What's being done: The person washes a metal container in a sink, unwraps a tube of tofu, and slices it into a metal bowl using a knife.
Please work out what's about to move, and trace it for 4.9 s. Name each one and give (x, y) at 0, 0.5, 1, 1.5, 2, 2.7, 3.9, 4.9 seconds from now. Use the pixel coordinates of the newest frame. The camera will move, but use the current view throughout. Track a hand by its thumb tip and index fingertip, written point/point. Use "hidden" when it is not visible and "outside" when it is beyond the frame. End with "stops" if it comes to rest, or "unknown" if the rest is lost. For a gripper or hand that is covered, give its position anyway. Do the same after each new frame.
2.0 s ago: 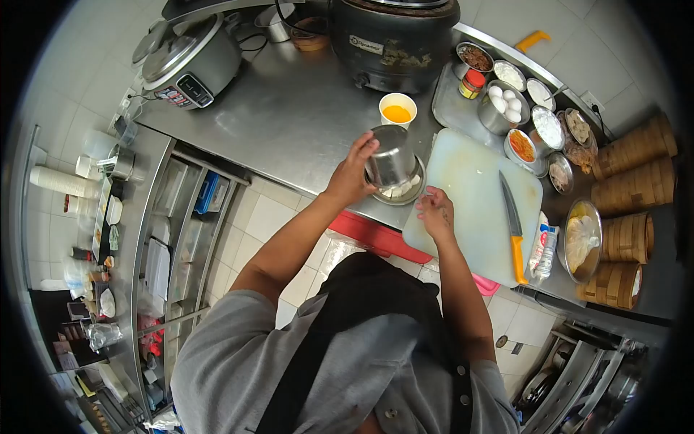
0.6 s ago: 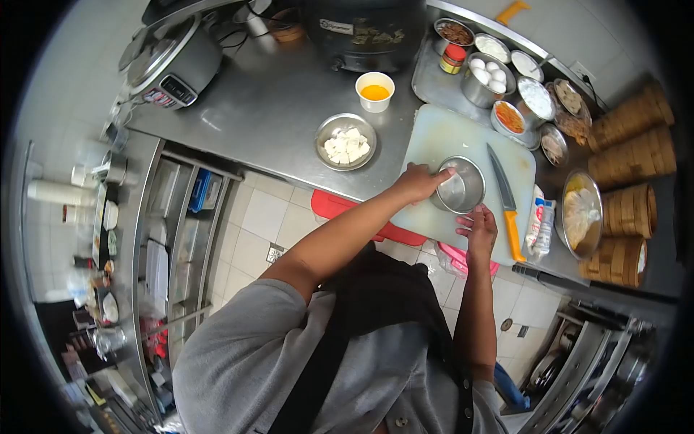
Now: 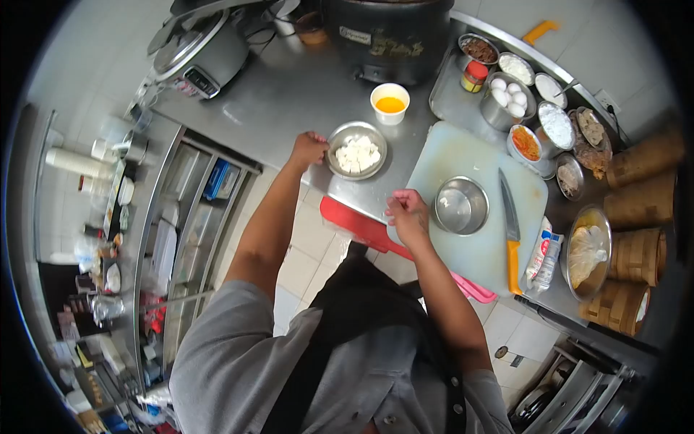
shallow metal bowl of tofu pieces: (356, 151) (338, 141) (309, 129) (319, 147) (346, 145) stops
empty shallow metal bowl: hidden hidden (372, 160) (461, 106) (453, 98) stops
knife with orange handle: (512, 230) (512, 230) (512, 230) (512, 230) (512, 230) (551, 267) (559, 304) (539, 252)
tofu tube with red and blue label: (539, 252) (539, 252) (539, 252) (539, 252) (539, 252) (539, 252) (512, 242) (502, 229)
left hand: (328, 146)/(324, 143) (333, 147)/(327, 146) (301, 139)/(308, 135) (298, 154)/(304, 150) (305, 153)/(300, 156) (461, 173)/(447, 174) (488, 250)/(497, 229) (481, 247)/(485, 224)
right hand: (389, 198)/(393, 196) (375, 167)/(381, 159) (375, 173)/(376, 176) (455, 126)/(455, 129) (459, 144)/(464, 143) (538, 298)/(547, 287) (535, 319)/(531, 315) (517, 268)/(531, 260)

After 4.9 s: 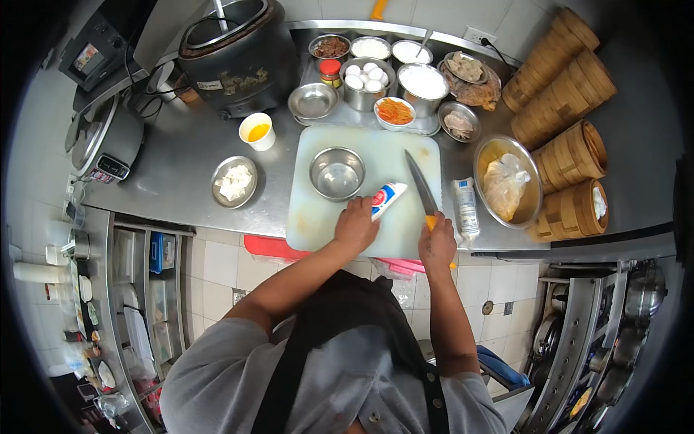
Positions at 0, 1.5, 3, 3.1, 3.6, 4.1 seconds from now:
deep cylindrical metal container: (337, 174) (585, 329) (637, 221) (638, 215) (634, 199) (626, 193)
knife with orange handle: (428, 204) (575, 311) hidden hidden hidden hidden
tofu tube with red and blue label: (384, 199) (572, 320) hidden hidden hidden hidden
left hand: (376, 223)/(371, 201) (586, 315)/(588, 313) (632, 216)/(633, 217) (634, 211)/(635, 211) (631, 194)/(631, 193) (623, 185)/(623, 185)
right hand: (427, 228)/(438, 215) (526, 388)/(527, 389) (618, 304)/(617, 305) (625, 293)/(623, 294) (639, 256)/(638, 256) (653, 207)/(651, 206)

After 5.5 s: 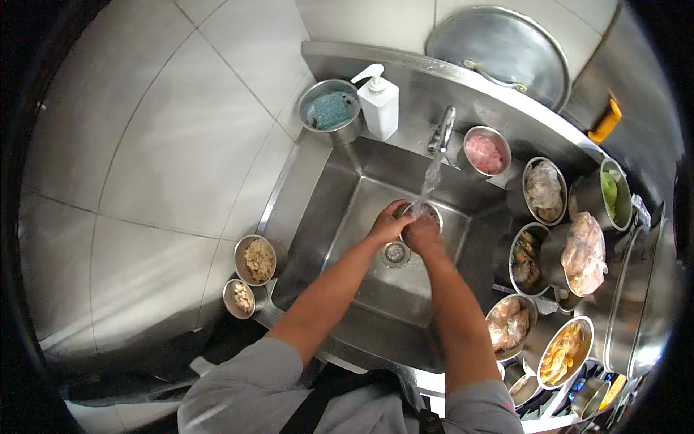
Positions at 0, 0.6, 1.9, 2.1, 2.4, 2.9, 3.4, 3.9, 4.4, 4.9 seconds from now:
deep cylindrical metal container: (421, 219) (359, 228) (385, 245) (395, 248) (409, 238) (414, 236) (410, 231) (400, 251) (403, 240) (402, 243)
blue-green sponge: (331, 110) (331, 110) (373, 228) (379, 246) hidden hidden hidden hidden hidden hidden
left hand: (415, 216)/(407, 202) (362, 219)/(335, 210) (356, 223)/(383, 226) (367, 225)/(394, 230) (391, 217)/(409, 217) (392, 213)/(411, 217) (387, 209)/(406, 212) (387, 230)/(401, 235) (382, 229)/(391, 227) (400, 239)/(394, 233)
right hand: (403, 225)/(405, 220) (376, 230)/(377, 226) (369, 247)/(373, 234) (379, 259)/(380, 240) (388, 239)/(397, 224) (403, 236)/(408, 223) (399, 233)/(402, 224) (395, 266)/(395, 256) (385, 253)/(384, 243) (386, 262)/(392, 259)

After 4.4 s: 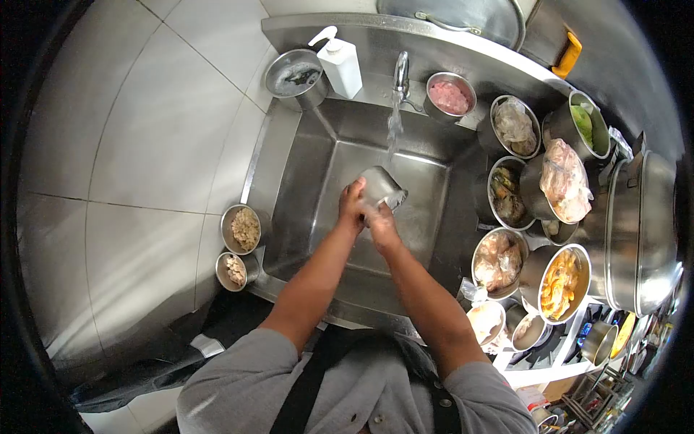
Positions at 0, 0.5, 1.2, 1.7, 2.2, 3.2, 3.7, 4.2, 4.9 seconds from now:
deep cylindrical metal container: (381, 189) (380, 192) (338, 195) (346, 163) (398, 159) (395, 171) (398, 162) (396, 172) (376, 179)
blue-green sponge: hidden hidden (372, 182) (296, 77) stops
left hand: (358, 180)/(368, 179) (377, 187)/(371, 184) (341, 187)/(321, 197) (319, 151)/(345, 154) (370, 154)/(392, 180) (384, 163)/(389, 162) (379, 158)/(375, 166) (386, 163)/(382, 156) (366, 161)/(370, 182)
right hand: (362, 200)/(361, 192) (368, 213)/(373, 210) (364, 186)/(376, 187) (373, 110)/(364, 114) (397, 174)/(394, 172) (390, 148)/(385, 141) (386, 184)/(383, 179) (381, 169)/(379, 166) (371, 200)/(378, 193)

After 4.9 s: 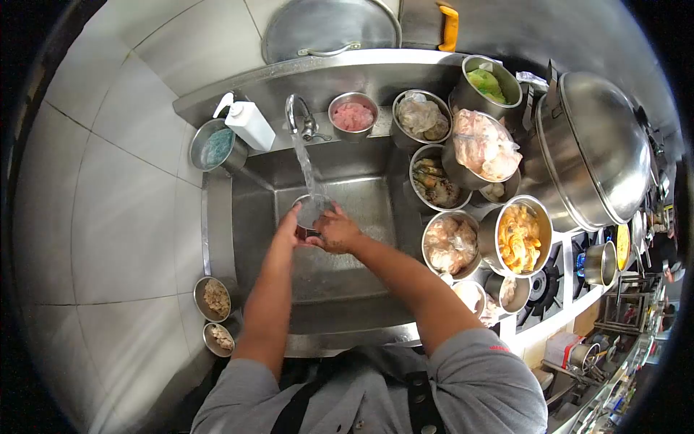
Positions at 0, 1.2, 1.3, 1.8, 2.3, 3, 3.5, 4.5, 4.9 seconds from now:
deep cylindrical metal container: (313, 215) (321, 200) (312, 198) (318, 207) (328, 224) (316, 233) (318, 275) (327, 301) (319, 309)
metal faucet lever: (321, 137) (321, 137) (321, 137) (316, 137) (315, 137) (339, 157) (364, 178) hidden hidden
left hand: (300, 201)/(311, 219) (319, 212)/(322, 214) (322, 213)/(323, 216) (316, 218)/(320, 218) (315, 221)/(319, 220) (292, 244)/(301, 238) (307, 269)/(312, 265) (316, 295)/(324, 295) (308, 310)/(310, 301)
right hand: (314, 236)/(319, 227) (336, 169)/(335, 164) (335, 158)/(333, 148) (325, 151)/(321, 146) (328, 151)/(325, 144) (318, 166)/(319, 163) (394, 338)/(390, 315) (544, 351)/(543, 347) (541, 359)/(539, 362)

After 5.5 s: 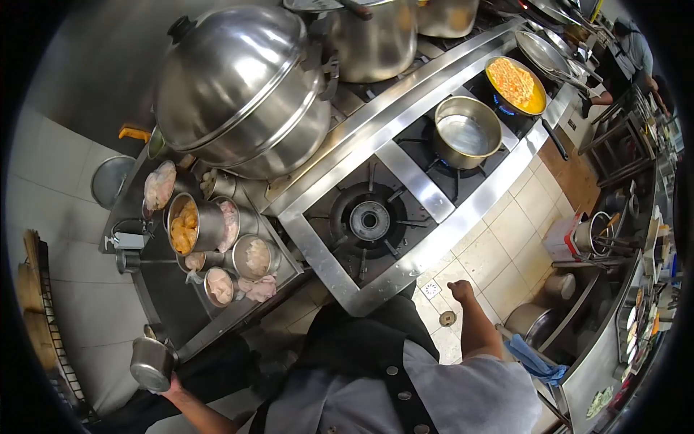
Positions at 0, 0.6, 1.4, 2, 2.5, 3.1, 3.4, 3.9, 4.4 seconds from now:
deep cylindrical metal container: (153, 363) (278, 330) (600, 382) (514, 419) outside outside hidden outside hidden
white paper tissue: hidden hidden hidden (569, 389) (580, 400) hidden hidden hidden hidden
left hand: (145, 368)/(141, 355) (237, 334)/(237, 326) (616, 374)/(616, 366) (567, 392)/(571, 385) (574, 407)/(577, 400) outside unknown
right hand: (446, 285)/(453, 288) (461, 296)/(469, 289) (579, 401)/(592, 388) (512, 429)/(510, 424) outside unknown

